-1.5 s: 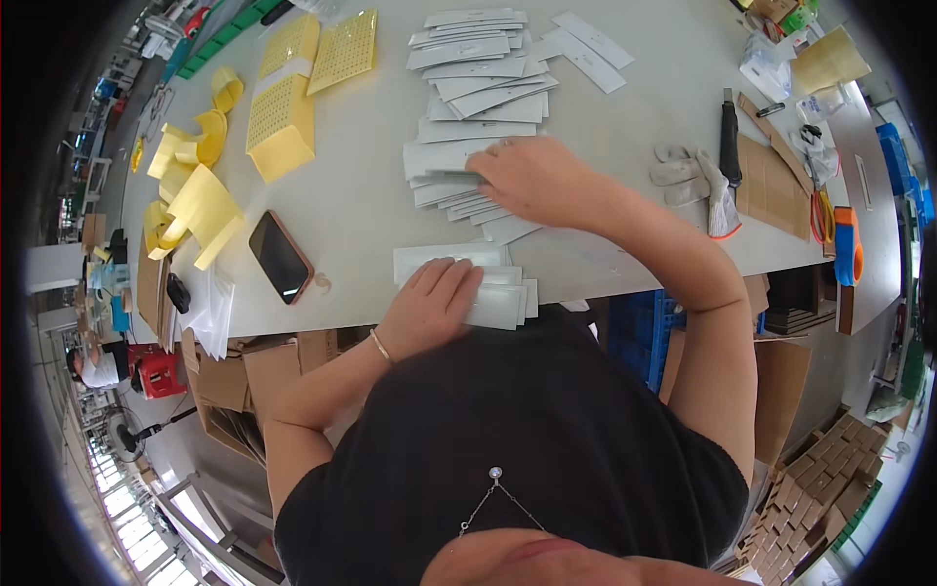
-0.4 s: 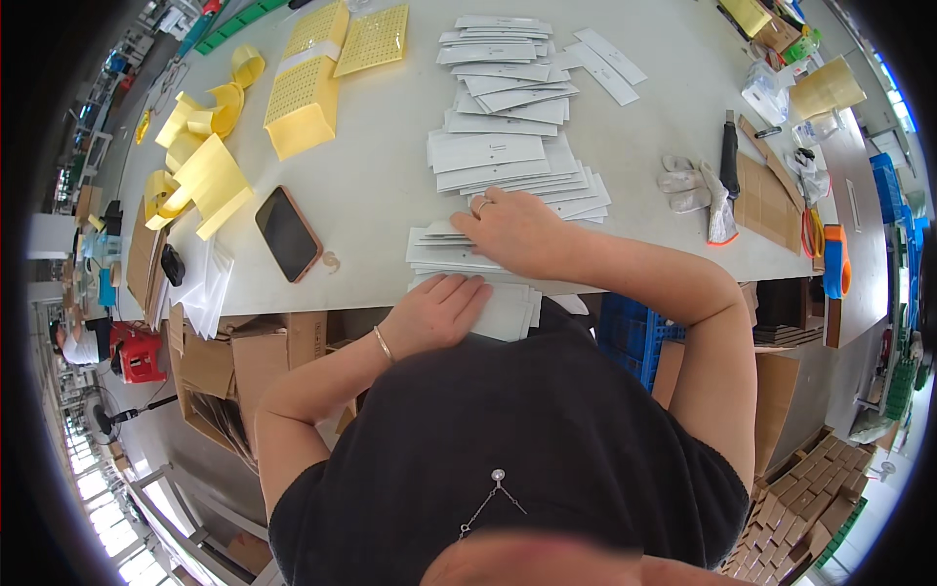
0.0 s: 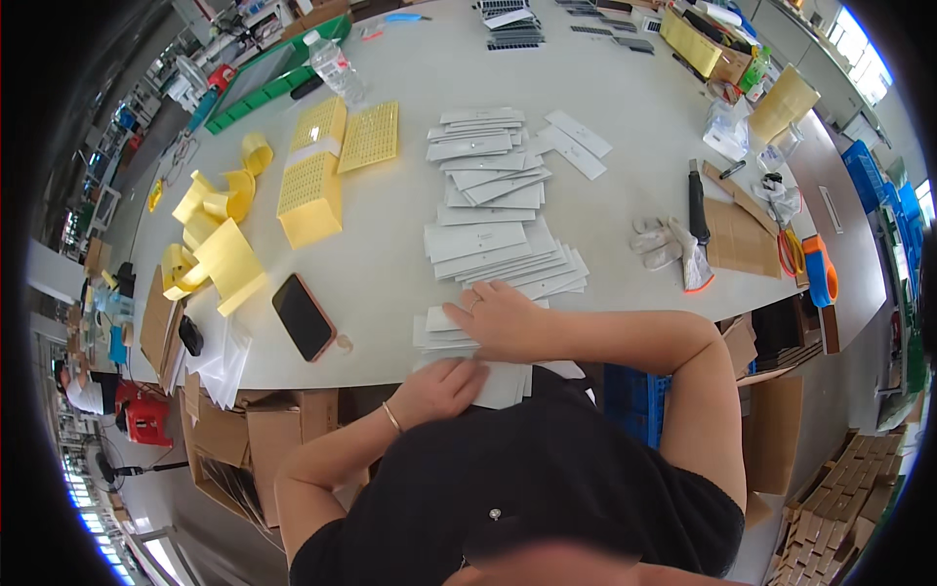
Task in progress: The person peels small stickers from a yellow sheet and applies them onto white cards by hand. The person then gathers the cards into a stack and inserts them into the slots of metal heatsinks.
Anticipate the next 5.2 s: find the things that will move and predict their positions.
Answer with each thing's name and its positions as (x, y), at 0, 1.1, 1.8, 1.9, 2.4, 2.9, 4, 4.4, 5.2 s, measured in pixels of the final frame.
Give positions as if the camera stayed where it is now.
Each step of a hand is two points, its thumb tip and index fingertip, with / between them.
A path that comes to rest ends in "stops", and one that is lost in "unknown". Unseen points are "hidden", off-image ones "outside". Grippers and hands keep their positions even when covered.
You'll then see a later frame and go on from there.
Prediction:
stack of white-backed dark panel cards: (471, 352) (473, 331) (477, 335) (479, 333) (499, 329) (495, 311) (480, 317) (472, 311) (488, 327)
left hand: (464, 385)/(481, 368) (454, 350)/(456, 302) (464, 354)/(460, 314) (464, 352)/(460, 314) (487, 349)/(483, 314) (494, 342)/(491, 282) (476, 351)/(460, 277) (420, 338)/(417, 276) (451, 313)/(475, 280)
right hand: (483, 349)/(453, 309) (478, 333)/(463, 313) (542, 279)/(511, 248) (538, 272)/(507, 241) (517, 262)/(502, 231) (512, 305)/(501, 278) (516, 287)/(497, 261) (520, 285)/(506, 260) (507, 326)/(497, 289)

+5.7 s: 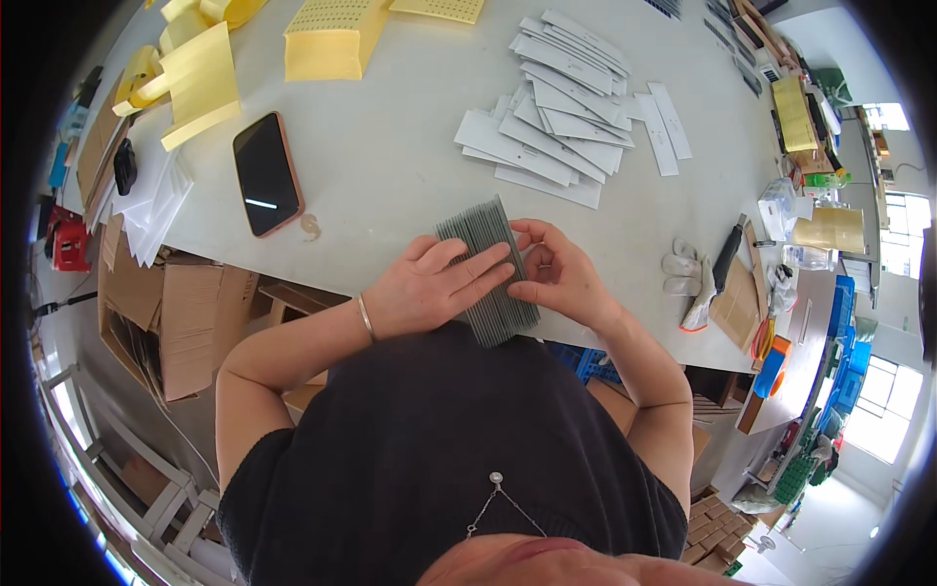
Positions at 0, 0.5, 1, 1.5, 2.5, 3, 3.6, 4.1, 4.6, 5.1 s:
left hand: (466, 289)/(505, 270) (463, 287)/(498, 270) (461, 288)/(496, 267) (456, 288)/(482, 266) (456, 288)/(482, 266) (453, 290)/(473, 274) (448, 288)/(479, 271) (454, 296)/(467, 282) (450, 290)/(464, 280) (425, 283)/(442, 270)
right hand: (511, 290)/(510, 226) (513, 291)/(510, 225) (515, 285)/(514, 233) (500, 298)/(510, 240) (518, 280)/(508, 237) (495, 298)/(505, 243) (517, 282)/(498, 249) (490, 308)/(498, 252) stops

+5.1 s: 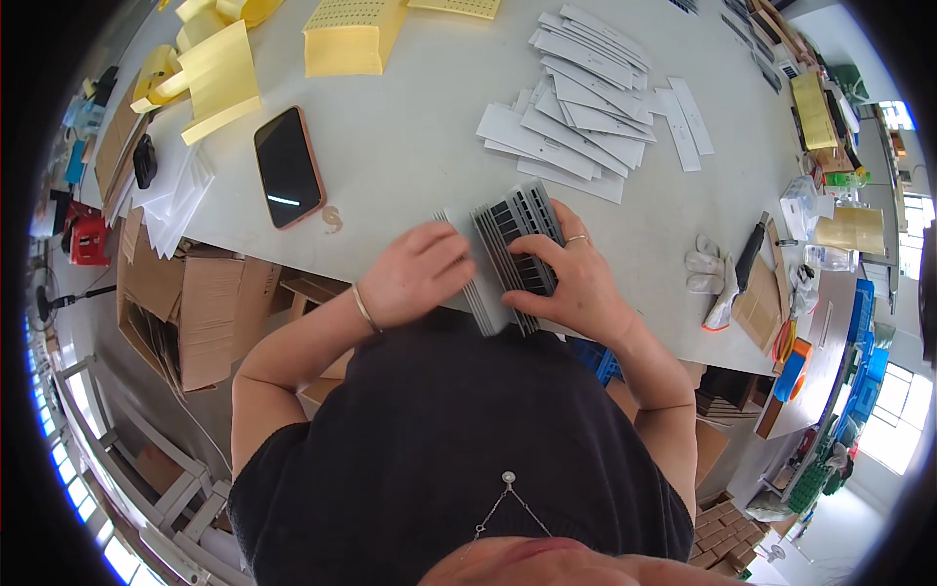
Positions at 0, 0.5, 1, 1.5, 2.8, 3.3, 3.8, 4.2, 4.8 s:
stack of white-backed dark panel cards: (520, 253) (518, 247) (509, 243) stops
small bunch of white cards: (471, 275) (469, 203) (507, 215) stops
left hand: (448, 276)/(465, 263) (438, 230)/(453, 196) (473, 224)/(461, 198) (472, 221)/(455, 198) (466, 199)/(457, 194) (457, 205)/(458, 195) (452, 208)/(457, 198) (457, 230)/(462, 197) (456, 213)/(459, 196)
right hand: (514, 297)/(517, 247) (507, 293)/(515, 247) (498, 291)/(506, 246) stops

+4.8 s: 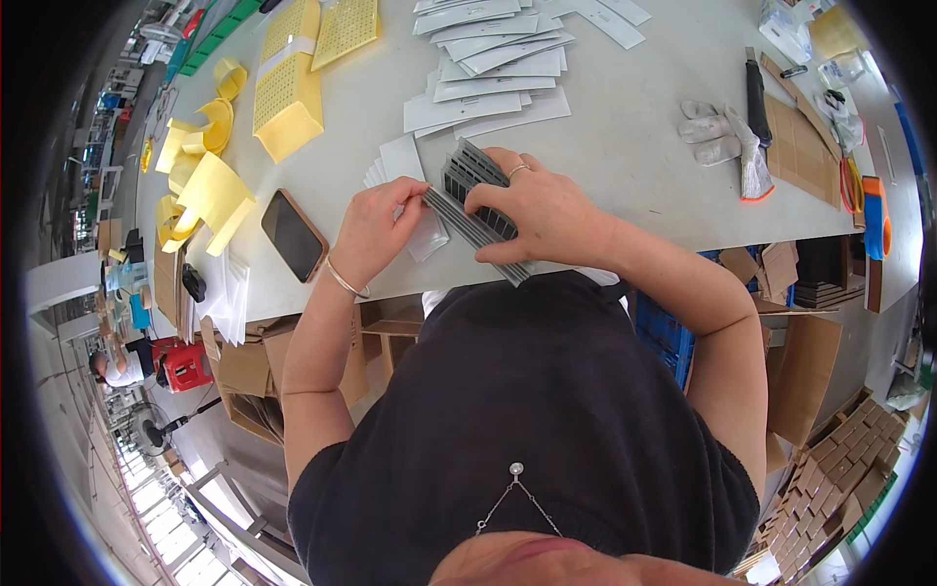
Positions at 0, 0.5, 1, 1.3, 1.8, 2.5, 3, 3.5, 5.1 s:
stack of white-backed dark panel cards: (477, 208) (477, 209) (477, 208) (474, 209) (462, 199) (432, 213) (475, 208) (478, 209) (571, 219)
left hand: (424, 206)/(422, 191) (423, 207)/(422, 192) (416, 200)/(422, 188) (414, 198)/(420, 187) (422, 219)/(415, 189) (367, 205)/(364, 189) (427, 208)/(419, 188) (434, 213)/(427, 179) (534, 235)/(549, 180)
right hand: (489, 254)/(475, 211) (490, 255)/(476, 212) (489, 254)/(475, 211) (487, 253)/(474, 210) (478, 253)/(465, 213) (424, 253)/(417, 214) (490, 253)/(478, 212) (492, 251)/(479, 207) (579, 252)/(608, 201)

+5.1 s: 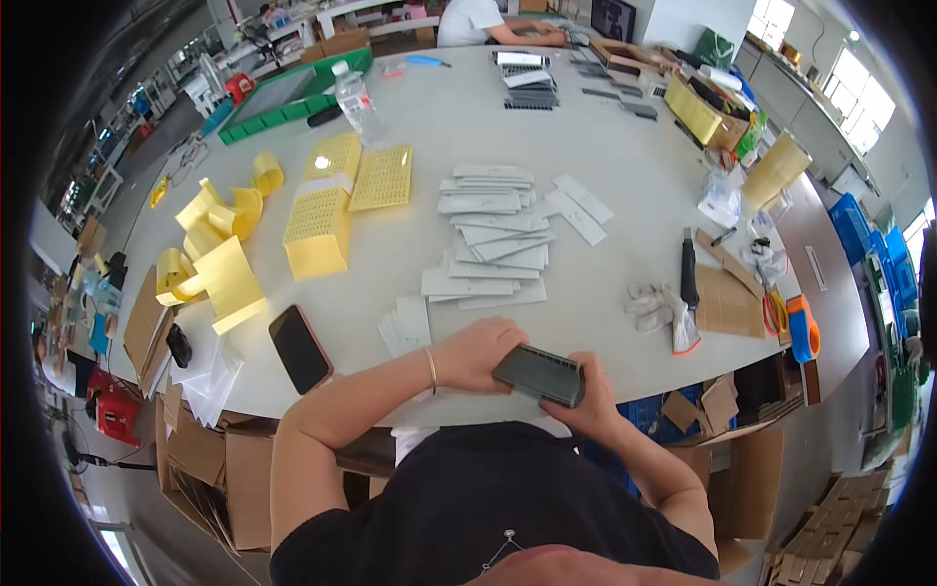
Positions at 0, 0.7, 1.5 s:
stack of white-backed dark panel cards: (539, 375) (545, 375) (672, 414)
left hand: (508, 387)/(525, 344) (510, 385)/(532, 340) (554, 393)/(583, 342)
right hand: (543, 401)/(568, 361) (546, 403)/(573, 364) (672, 441)/(700, 417)

